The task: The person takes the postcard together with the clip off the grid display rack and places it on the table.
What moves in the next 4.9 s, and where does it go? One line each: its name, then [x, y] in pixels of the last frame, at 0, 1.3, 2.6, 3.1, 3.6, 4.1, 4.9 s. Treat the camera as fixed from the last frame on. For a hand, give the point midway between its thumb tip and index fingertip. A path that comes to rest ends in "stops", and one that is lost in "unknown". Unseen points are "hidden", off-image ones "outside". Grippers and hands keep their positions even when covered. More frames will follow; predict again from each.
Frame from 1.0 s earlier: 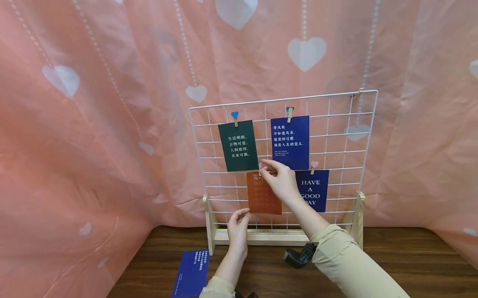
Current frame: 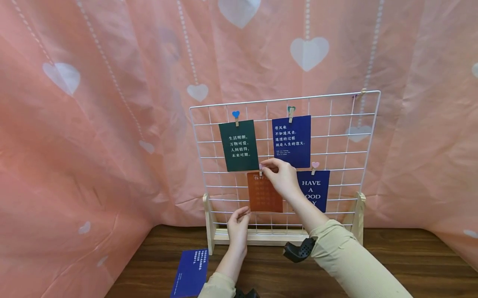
orange postcard: [264, 193] [265, 193] [265, 193] [265, 194] [264, 195] [257, 201] [244, 214]
wooden clip with pink heart: [261, 169] [261, 170] [261, 171] [260, 171] [261, 170] [267, 175] [280, 195]
left hand: [253, 212] [256, 209] [256, 209] [255, 210] [254, 211] [247, 216] [231, 231]
right hand: [266, 166] [266, 166] [263, 169] [264, 169] [266, 167] [271, 174] [283, 195]

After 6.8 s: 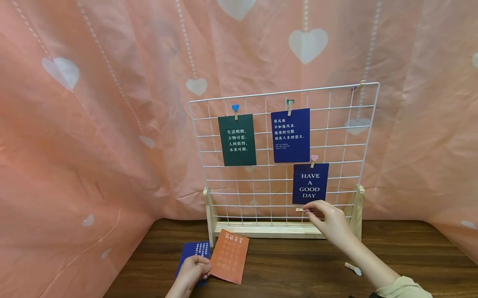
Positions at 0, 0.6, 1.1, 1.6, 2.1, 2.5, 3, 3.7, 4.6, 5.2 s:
wooden clip with pink heart: [302, 209] [304, 215] [305, 219] [318, 231] [342, 247] [350, 253] [353, 256] stops
left hand: [215, 266] [211, 271] [210, 271] [211, 270] [217, 269] [223, 264] [233, 255] [254, 242] [280, 232] [288, 224]
right hand: [309, 210] [311, 214] [312, 220] [323, 232] [349, 247] [356, 252] [359, 256] [360, 259] [358, 258] [339, 230]

